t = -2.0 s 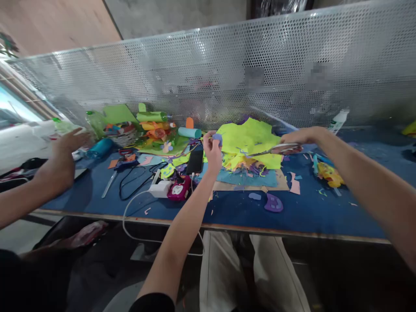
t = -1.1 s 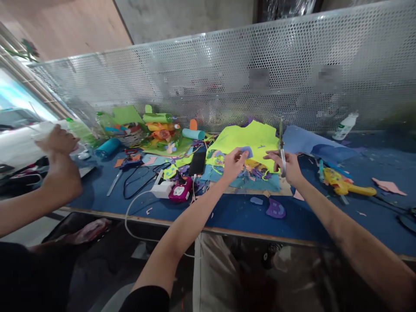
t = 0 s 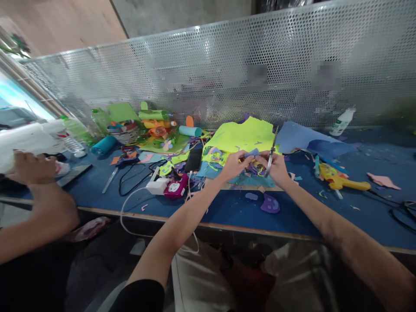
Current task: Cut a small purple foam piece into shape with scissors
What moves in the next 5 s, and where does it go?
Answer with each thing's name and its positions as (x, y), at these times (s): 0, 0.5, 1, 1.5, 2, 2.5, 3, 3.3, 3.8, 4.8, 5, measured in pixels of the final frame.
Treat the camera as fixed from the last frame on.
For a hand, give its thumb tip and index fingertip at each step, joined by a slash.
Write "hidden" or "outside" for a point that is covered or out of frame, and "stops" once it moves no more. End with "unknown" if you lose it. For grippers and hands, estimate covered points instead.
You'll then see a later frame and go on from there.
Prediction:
small purple foam piece: (251, 154) (252, 154) (254, 155) (254, 154) (254, 155) (252, 155) (250, 160) (252, 154) (247, 152) (243, 150) (243, 149)
left hand: (255, 157)/(250, 162) (255, 157)/(251, 161) (257, 160)/(254, 157) (256, 159)/(253, 157) (256, 159)/(251, 165) (254, 159)/(254, 157) (251, 163)/(250, 160) (254, 158)/(253, 157) (250, 152)/(250, 154) (246, 149)/(243, 155) (246, 148)/(244, 154)
right hand: (256, 157)/(258, 158) (263, 155)/(260, 155) (260, 156)/(260, 158) (261, 155)/(260, 155) (259, 156)/(259, 156) (259, 156)/(260, 154) (256, 164)/(254, 156) (257, 158)/(260, 154) (264, 155)/(262, 153) (262, 165)/(271, 163) (261, 164)/(264, 164)

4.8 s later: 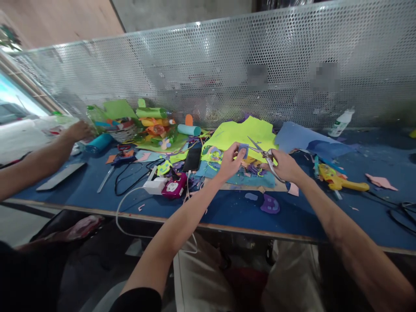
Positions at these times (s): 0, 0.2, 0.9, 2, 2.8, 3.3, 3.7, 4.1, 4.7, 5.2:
metal scissors: (266, 156) (268, 155) (263, 164) (262, 162) (271, 151) (269, 149) (277, 148) (262, 157) (261, 162) (260, 163)
small purple foam piece: (243, 149) (243, 148) (244, 149) (243, 152) (244, 152) (250, 158) (251, 153) (239, 145) (242, 147) (241, 149)
left hand: (247, 149)/(243, 155) (247, 147)/(244, 153) (249, 149)/(247, 154) (251, 153)/(248, 159) (251, 152)/(248, 158) (255, 162)/(248, 166) (257, 157)/(251, 162) (244, 145)/(244, 154) (248, 150)/(243, 160) (246, 152)/(240, 163)
right hand: (262, 165)/(271, 163) (261, 164)/(264, 164) (260, 172)/(264, 172) (266, 171)/(267, 175) (263, 155)/(266, 163) (257, 159)/(260, 155) (260, 155)/(264, 154) (257, 164)/(260, 168) (261, 169)/(260, 173) (257, 171)/(257, 174)

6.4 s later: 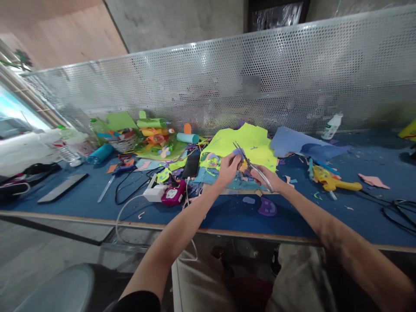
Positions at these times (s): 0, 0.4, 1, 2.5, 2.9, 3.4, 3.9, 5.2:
metal scissors: (253, 166) (252, 167) (253, 167) hidden (257, 165) (256, 166) (256, 165) (262, 161)
left hand: (242, 154)/(238, 166) (241, 153)/(237, 163) (242, 154)/(237, 165) (247, 157)/(241, 165) (246, 153)/(243, 157) (245, 153)/(244, 159) stops

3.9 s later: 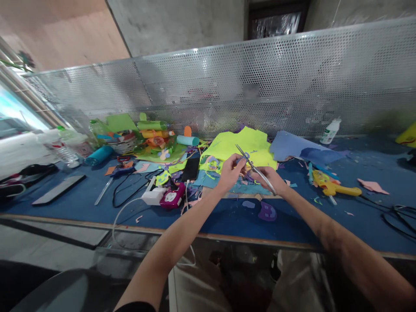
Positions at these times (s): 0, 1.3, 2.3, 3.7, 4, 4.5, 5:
left hand: (247, 159)/(245, 164) (243, 157)/(244, 165) (246, 159)/(244, 169) (247, 163)/(245, 172) (247, 161)/(246, 171) (244, 158)/(240, 170) (244, 159)/(239, 170)

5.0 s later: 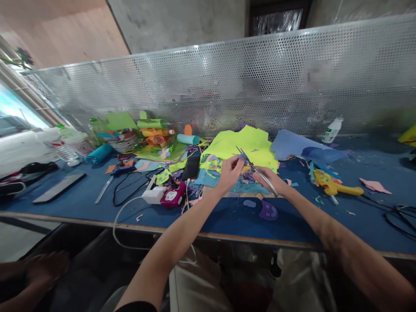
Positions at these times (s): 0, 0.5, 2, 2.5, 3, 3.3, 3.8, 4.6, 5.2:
metal scissors: (256, 170) (258, 171) (256, 170) (258, 165) (260, 159) (259, 160) (260, 159) (267, 157) (269, 157)
small purple foam piece: (242, 158) (244, 159) (243, 160) (242, 162) (243, 162) (243, 161) (246, 167) (252, 165) (252, 163)
left hand: (245, 157)/(240, 169) (247, 159)/(241, 170) (247, 159)/(243, 168) (245, 159)/(243, 168) (244, 161)/(244, 162) (243, 160)/(243, 162) (249, 166)/(246, 170) (254, 170)/(250, 171) (251, 166)/(250, 168)
right hand: (251, 175)/(253, 179) (253, 175)/(256, 181) (251, 176)/(255, 181) (252, 168)/(263, 175) (261, 168)/(265, 168) (262, 168)/(266, 169) (255, 169)/(258, 165) (257, 164)/(262, 162) (257, 163)/(263, 161)

